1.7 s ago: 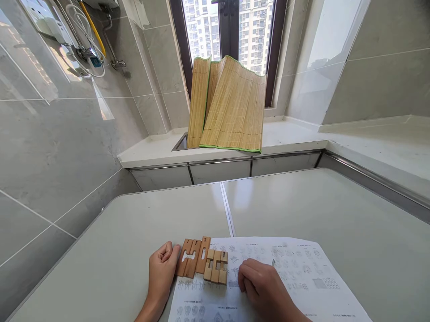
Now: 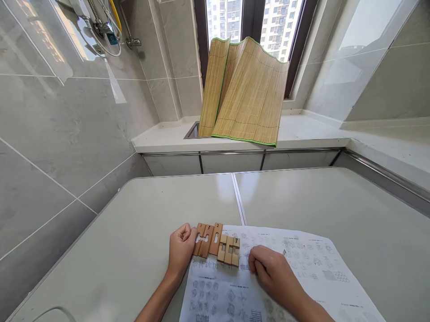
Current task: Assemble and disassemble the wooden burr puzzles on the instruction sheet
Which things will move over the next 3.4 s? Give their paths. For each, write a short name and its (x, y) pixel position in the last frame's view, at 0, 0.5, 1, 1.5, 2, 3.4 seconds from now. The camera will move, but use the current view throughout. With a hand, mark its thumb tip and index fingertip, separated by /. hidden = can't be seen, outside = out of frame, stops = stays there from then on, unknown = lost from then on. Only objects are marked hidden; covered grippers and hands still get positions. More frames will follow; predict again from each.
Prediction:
reddish-brown wooden puzzle pieces: (208, 240) (208, 240) (209, 242) (208, 245) (208, 246) (246, 287)
left hand: (194, 230)/(182, 241) (208, 239)/(204, 235) (221, 270)/(219, 224) (223, 271)/(218, 229) (220, 269)/(216, 230) outside/(254, 257)
right hand: (261, 260)/(255, 273) (262, 261)/(255, 274) (261, 262)/(256, 274) (262, 262)/(257, 274) (262, 263)/(256, 274) (244, 280)/(231, 270)

